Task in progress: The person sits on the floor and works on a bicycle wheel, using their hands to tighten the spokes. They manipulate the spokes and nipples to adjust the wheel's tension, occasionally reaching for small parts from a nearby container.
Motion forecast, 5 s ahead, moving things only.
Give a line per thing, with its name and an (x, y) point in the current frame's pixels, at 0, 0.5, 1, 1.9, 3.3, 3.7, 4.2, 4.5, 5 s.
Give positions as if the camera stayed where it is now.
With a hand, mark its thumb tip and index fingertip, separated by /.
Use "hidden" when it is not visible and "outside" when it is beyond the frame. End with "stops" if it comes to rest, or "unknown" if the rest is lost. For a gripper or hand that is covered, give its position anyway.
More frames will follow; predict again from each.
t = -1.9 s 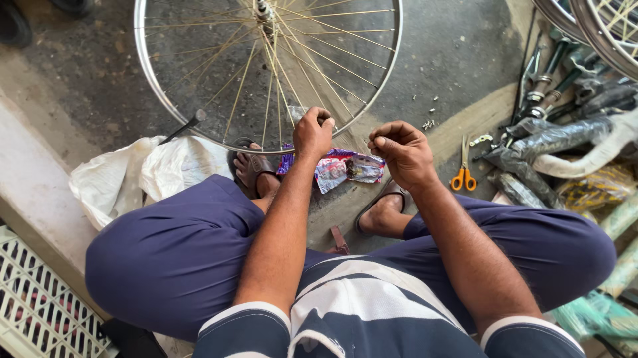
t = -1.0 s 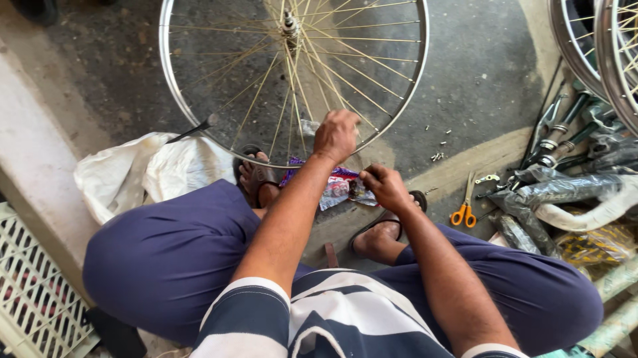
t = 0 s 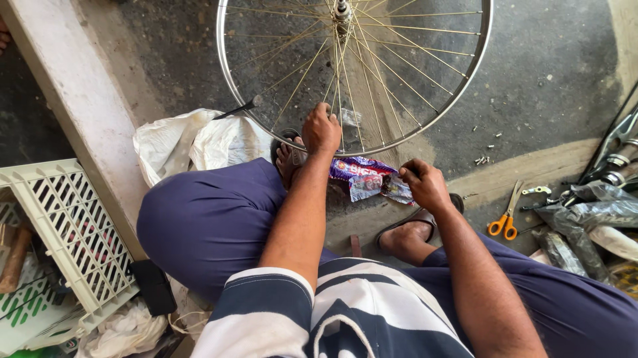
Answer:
bicycle wheel with gold spokes: (344, 18) (341, 36) (346, 33) (343, 17) (347, 20) (349, 22) (341, 42) (340, 53) (340, 58)
left hand: (334, 115)/(327, 108) (341, 128)/(343, 123) (362, 145)/(359, 133) (379, 121)/(367, 118) (336, 105)/(331, 82) (365, 139)/(355, 130) (400, 129)/(389, 131) (406, 128)/(394, 131) (404, 129)/(395, 132)
right hand: (401, 170)/(404, 170) (402, 169)/(404, 167) (403, 169)/(405, 167) (402, 166)/(405, 165) (403, 172)/(405, 170) (408, 175)/(407, 170) (405, 163)/(407, 158) (405, 149)/(416, 148) (402, 147)/(414, 148)

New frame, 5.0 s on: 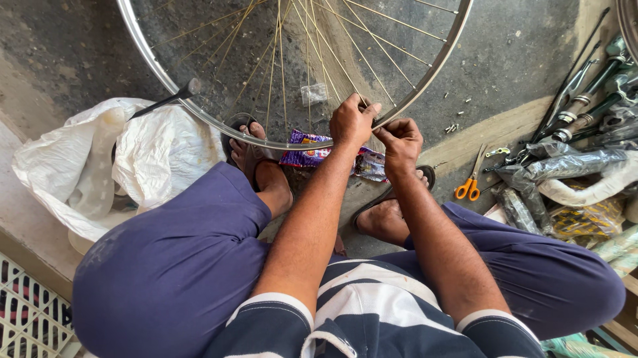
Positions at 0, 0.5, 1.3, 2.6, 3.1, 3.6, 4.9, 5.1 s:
bicycle wheel with gold spokes: (294, 15) (294, 16) (293, 8) (284, 55) (284, 55) (282, 58) (293, 3) (289, 10)
left hand: (380, 106)/(368, 108) (374, 105)/(358, 108) (374, 123)/(377, 120) (375, 118)/(375, 118) (375, 119)/(376, 120) (373, 112)/(378, 115) (378, 120)/(386, 116) (379, 120)/(384, 118)
right hand: (378, 126)/(391, 128) (378, 128)/(384, 121) (382, 127)/(384, 120) (382, 126)/(388, 120) (383, 123)/(388, 120) (386, 122)/(391, 120) (388, 122)/(392, 121) (391, 125)/(396, 121)

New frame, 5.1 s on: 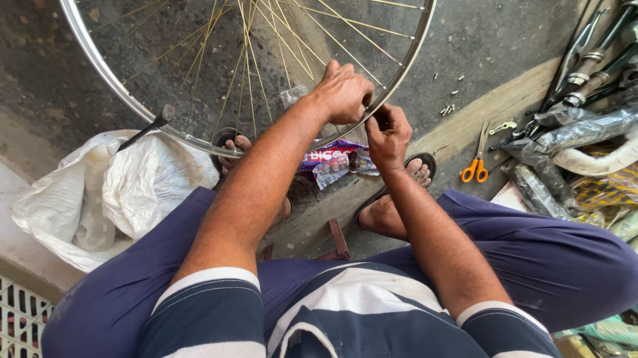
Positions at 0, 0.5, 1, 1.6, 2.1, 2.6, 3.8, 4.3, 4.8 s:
bicycle wheel with gold spokes: (247, 15) (251, 61) (249, 73) (249, 74) (246, 13) (250, 0) (250, 10) stops
left hand: (357, 111)/(363, 108) (356, 104)/(364, 106) (359, 103)/(365, 105) (360, 100)/(365, 101) (365, 104)/(365, 104) (366, 105)/(369, 105) (373, 104)/(377, 103) stops
right hand: (371, 115)/(376, 109) (371, 112)/(375, 109) (367, 131)/(369, 129) (359, 181)/(357, 181) (397, 121)/(394, 114) (404, 114)/(402, 106) (385, 109)/(385, 104) stops

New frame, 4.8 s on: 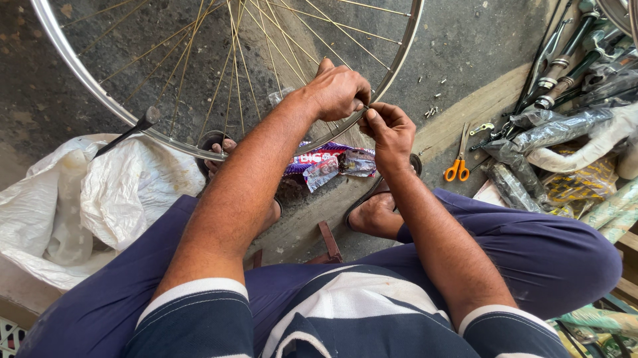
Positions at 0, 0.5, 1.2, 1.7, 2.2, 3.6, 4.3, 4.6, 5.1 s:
bicycle wheel with gold spokes: (233, 15) (236, 19) (235, 22) (232, 28) (232, 30) (231, 29) (237, 76) stops
left hand: (361, 108)/(365, 106) (361, 103)/(367, 95) (359, 101)/(369, 91) (359, 104)/(368, 92) (358, 101)/(369, 93) (359, 104)/(365, 92) stops
right hand: (372, 112)/(372, 107) (378, 102)/(370, 119) (382, 100)/(370, 111) (388, 99)/(372, 120) (385, 98)/(372, 119) (385, 100)/(366, 118) (362, 110)/(362, 111) (359, 160)/(356, 156) (343, 160)/(347, 159)

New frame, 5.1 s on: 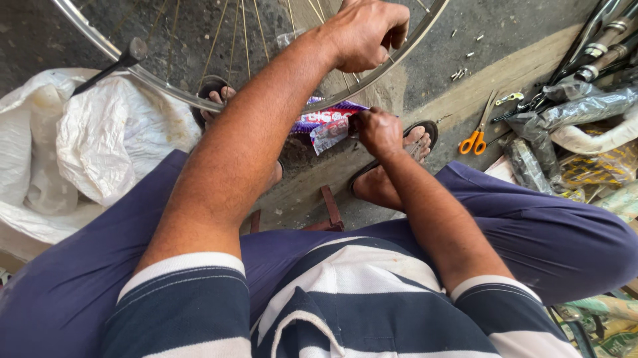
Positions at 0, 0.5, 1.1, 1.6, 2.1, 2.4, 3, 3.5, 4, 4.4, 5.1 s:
bicycle wheel with gold spokes: (244, 12) outside outside outside outside outside outside outside outside outside outside
right hand: (355, 122)/(360, 121) (370, 108)/(374, 103) (399, 65)/(416, 59) (402, 65)/(415, 62) (399, 65)/(414, 63) (408, 56)/(416, 53) (398, 64)/(403, 57) (418, 66)/(421, 56) (561, 6)/outside (383, 106)/(380, 95) (357, 121)/(361, 117)

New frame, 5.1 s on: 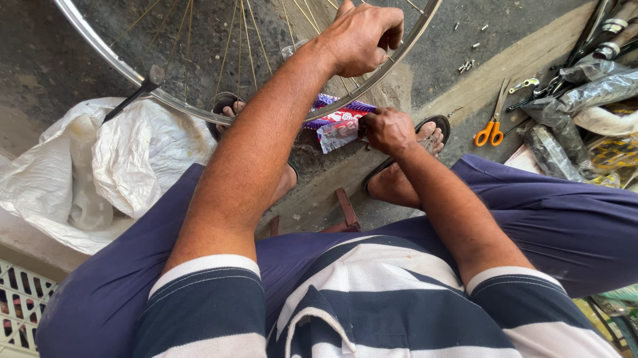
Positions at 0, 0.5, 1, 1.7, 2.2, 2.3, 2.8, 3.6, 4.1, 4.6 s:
bicycle wheel with gold spokes: (245, 12) outside outside outside outside outside outside outside outside (245, 14)
small metal spoke nipple: hidden (400, 98) (399, 79) (400, 67) (401, 67) (400, 66) (401, 66) (401, 65) (404, 58) (404, 54)
left hand: (380, 54)/(390, 47) (385, 48)/(391, 40) (386, 55)/(395, 47) (389, 61)/(396, 51) (391, 61)/(396, 52) (391, 62)/(396, 51) (390, 62)/(397, 51) (391, 60)/(398, 51) (391, 50)/(399, 44) (392, 47)/(400, 40)
right hand: (365, 127)/(369, 122) (407, 96)/(410, 86) (405, 80)/(409, 70) (402, 71)/(404, 63) (402, 71)/(404, 64) (403, 70)/(405, 63) (403, 70)/(406, 62) (405, 67)/(404, 68) (413, 52)/(405, 69) (413, 45)/(407, 73)

